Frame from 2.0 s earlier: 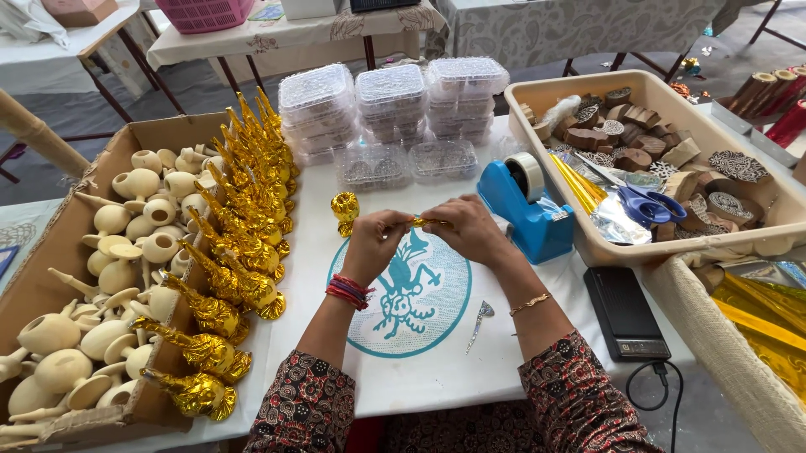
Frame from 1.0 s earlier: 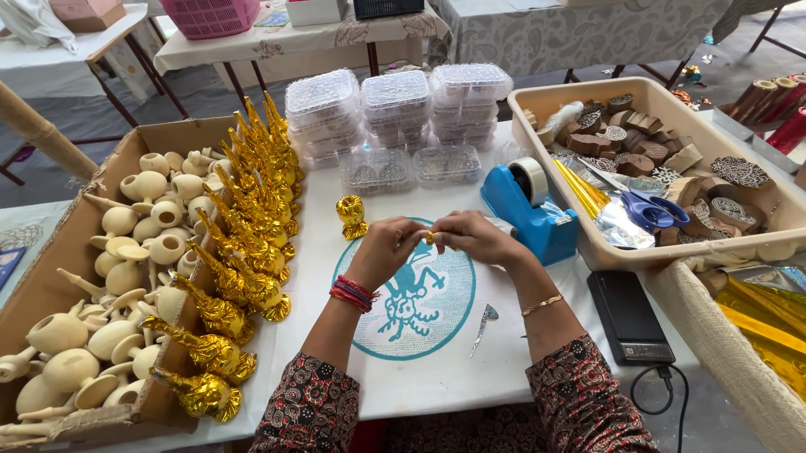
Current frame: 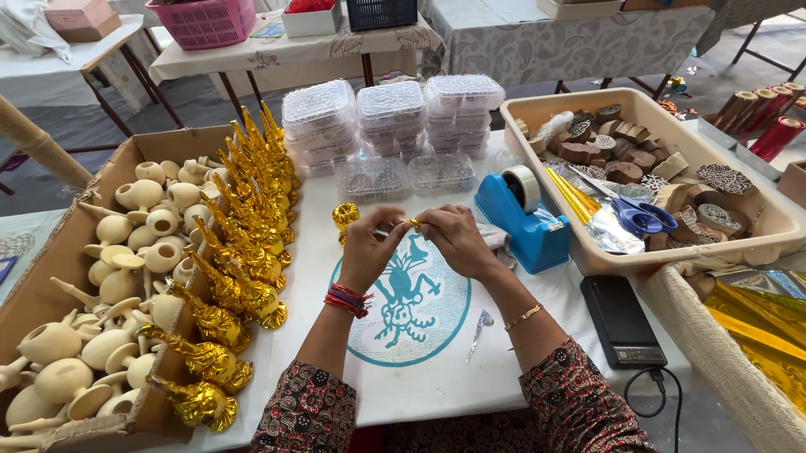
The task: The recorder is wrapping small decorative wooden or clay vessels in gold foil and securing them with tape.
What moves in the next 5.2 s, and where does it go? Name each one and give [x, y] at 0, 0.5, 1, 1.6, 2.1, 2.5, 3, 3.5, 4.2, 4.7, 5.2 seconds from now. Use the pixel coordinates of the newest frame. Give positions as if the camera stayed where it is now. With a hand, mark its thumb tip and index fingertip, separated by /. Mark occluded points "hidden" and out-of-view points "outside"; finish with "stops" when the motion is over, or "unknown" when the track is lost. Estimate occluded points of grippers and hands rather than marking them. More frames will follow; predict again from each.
gold foil-wrapped tapered vessel top: [428, 226] [443, 227] [422, 219] [420, 219] [425, 237] [434, 245] [441, 255] [422, 249] [422, 255] stops
left hand: [410, 224]/[409, 219] [410, 225]/[407, 220] [402, 224]/[407, 214] [415, 228]/[414, 220] [412, 229]/[410, 211] [414, 229]/[418, 220] [420, 237]/[431, 221] [419, 225]/[427, 216] [431, 231]/[436, 225] stops
right hand: [420, 228]/[418, 228] [415, 223]/[416, 219] [416, 219]/[415, 214] [421, 220]/[412, 213] [421, 231]/[410, 229] [423, 226]/[410, 230] [432, 230]/[410, 228] [423, 224]/[421, 222] [555, 213]/[560, 213] [565, 207]/[566, 209] [570, 234]/[575, 234]

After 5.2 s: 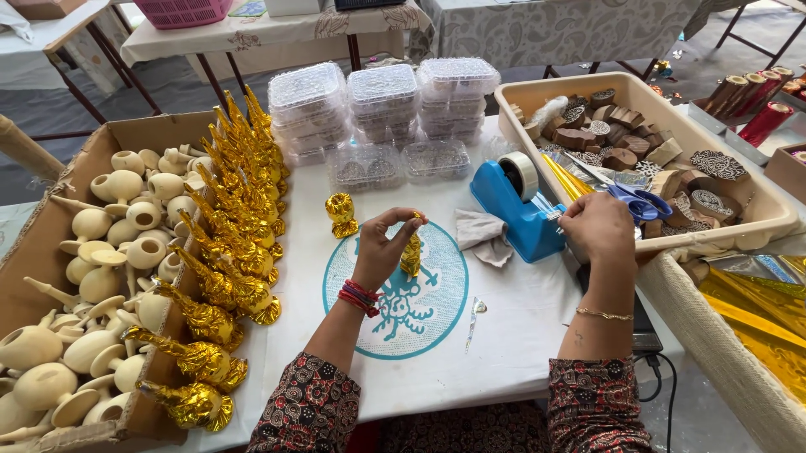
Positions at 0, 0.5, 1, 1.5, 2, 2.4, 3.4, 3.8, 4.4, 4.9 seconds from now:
piece of clear tape: [549, 208] [551, 207] [557, 208] [553, 205] [423, 200] [423, 207] [421, 221] [426, 226] [416, 220] hidden
left hand: [418, 224]/[423, 216] [402, 215]/[412, 210] [402, 216]/[418, 218] [414, 222]/[426, 221] [404, 219]/[417, 196] [412, 223]/[412, 205] [419, 237]/[421, 230] [421, 237]/[421, 233] [412, 231]/[415, 227] [402, 217]/[402, 208]
right hand: [561, 222]/[565, 223] [563, 223]/[569, 222] [567, 227]/[570, 226] [568, 234]/[569, 232] [429, 222]/[428, 185] [424, 220]/[429, 192] [431, 227]/[414, 207] [429, 231]/[430, 215] [425, 224]/[422, 217] [404, 236]/[407, 211]

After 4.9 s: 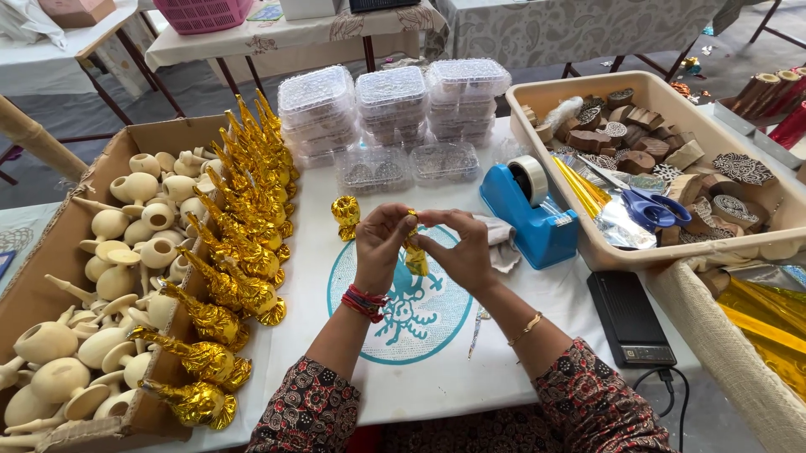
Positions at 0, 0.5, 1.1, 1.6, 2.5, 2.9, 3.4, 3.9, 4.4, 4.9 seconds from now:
gold foil-wrapped tapered vessel top: [414, 248] [428, 231] [435, 248] [444, 229] [446, 226] [450, 209] [446, 213] [444, 218] [446, 222] [451, 213]
left hand: [411, 223]/[412, 214] [412, 225]/[415, 213] [412, 223]/[428, 206] [448, 256]/[458, 253] [436, 252]/[443, 267] [441, 237]/[429, 219] [446, 234]/[439, 214] [436, 227]/[434, 226] [434, 237]/[448, 246] [440, 235]/[455, 244]
right hand: [413, 242]/[417, 216] [419, 230]/[421, 208] [442, 219]/[434, 208] [464, 205]/[455, 194] [462, 217]/[452, 205] [464, 200]/[463, 190] [461, 204]/[461, 193] [453, 210]/[451, 202] [456, 207]/[454, 200] [462, 201]/[462, 192]

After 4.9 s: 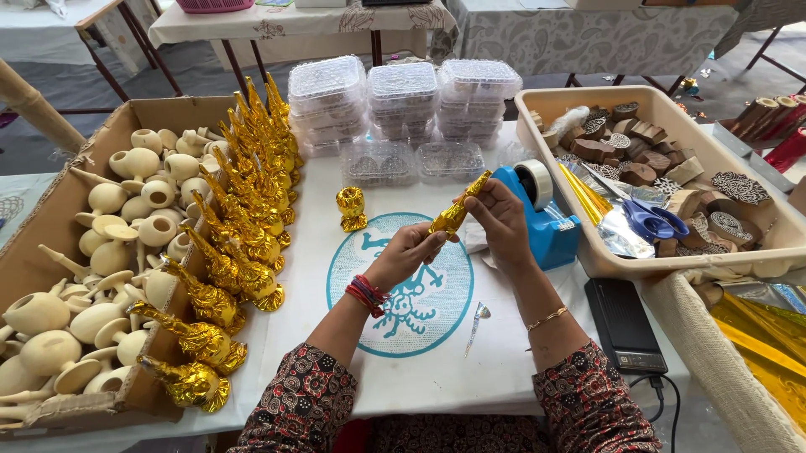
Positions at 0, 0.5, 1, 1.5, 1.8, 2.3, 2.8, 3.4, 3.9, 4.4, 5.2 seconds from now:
gold foil-wrapped tapered vessel top: [457, 210] [459, 213] [465, 208] [465, 208] [464, 211] [451, 202] [455, 207] [463, 209] [448, 204] [464, 208] [434, 188]
left hand: [445, 231]/[458, 241] [437, 232]/[454, 246] [436, 225]/[448, 242] [441, 228]/[440, 211] [441, 233]/[449, 242] [438, 235]/[433, 247] [419, 232]/[416, 231] [442, 238]/[442, 253] [423, 219]/[418, 231] [441, 233]/[432, 243] [412, 208]/[412, 210]
right hand: [469, 199]/[470, 190] [478, 201]/[469, 193] [452, 222]/[441, 208] [448, 219]/[441, 205] [455, 221]/[444, 209] [453, 214]/[442, 199] [435, 221]/[441, 218] [458, 232]/[447, 212] [443, 225]/[443, 194] [451, 227]/[449, 211] [446, 228]/[439, 204]

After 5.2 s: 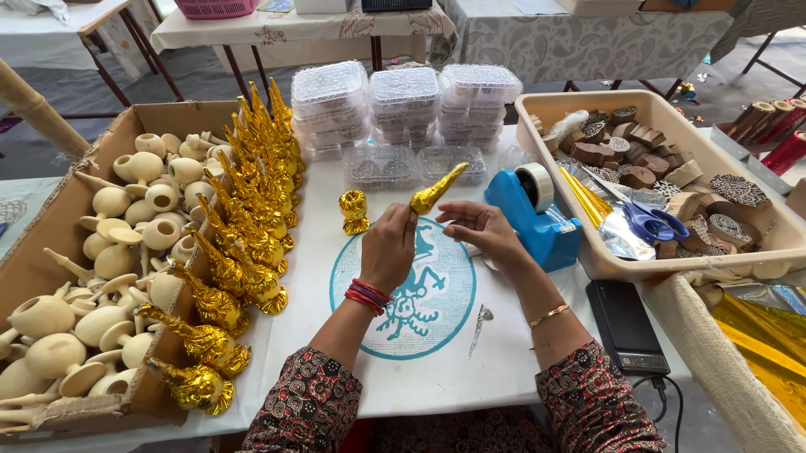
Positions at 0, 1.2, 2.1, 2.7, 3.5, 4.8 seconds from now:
gold foil-wrapped tapered vessel top: [435, 191] [468, 216] [466, 211] [439, 204] [439, 220] [432, 197]
left hand: [412, 212]/[413, 213] [437, 235]/[431, 234] [433, 227]/[429, 232] [409, 207]/[409, 211] [423, 219]/[427, 235] [405, 211]/[406, 206]
right hand: [446, 232]/[439, 207] [452, 239]/[447, 215] [447, 226]/[441, 218] [465, 214]/[462, 178] [435, 225]/[430, 218] [446, 216]/[459, 200]

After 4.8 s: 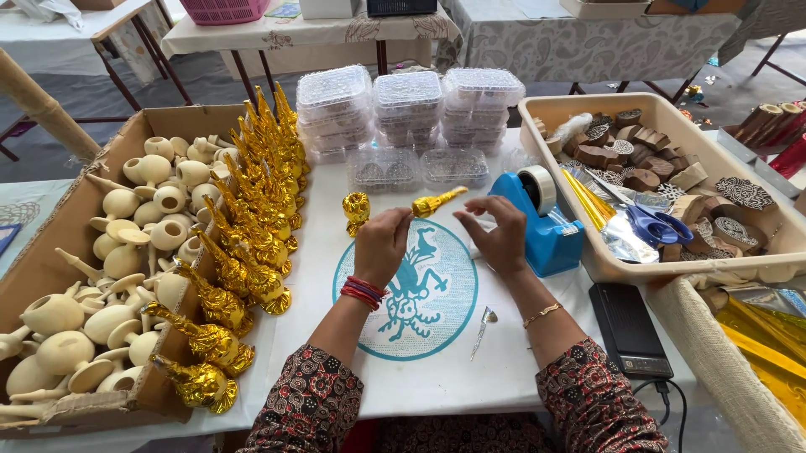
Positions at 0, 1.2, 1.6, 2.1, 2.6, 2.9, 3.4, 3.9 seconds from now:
gold foil-wrapped tapered vessel top: [436, 201] [451, 215] [384, 200] [350, 183] [356, 183] [353, 182] [355, 177] [352, 175]
left hand: [409, 215]/[410, 210] [425, 226]/[433, 227] [368, 202]/[369, 192] [354, 194]/[351, 189] [355, 202]/[353, 191] [371, 211]/[342, 176] [373, 210]/[349, 178] [367, 207]/[353, 181]
right hand: [450, 220]/[463, 204] [441, 221]/[438, 209] [381, 206]/[370, 186] [352, 189]/[344, 175] [355, 193]/[354, 185] [352, 193]/[350, 183] [353, 193]/[359, 182] [348, 185]/[357, 175]

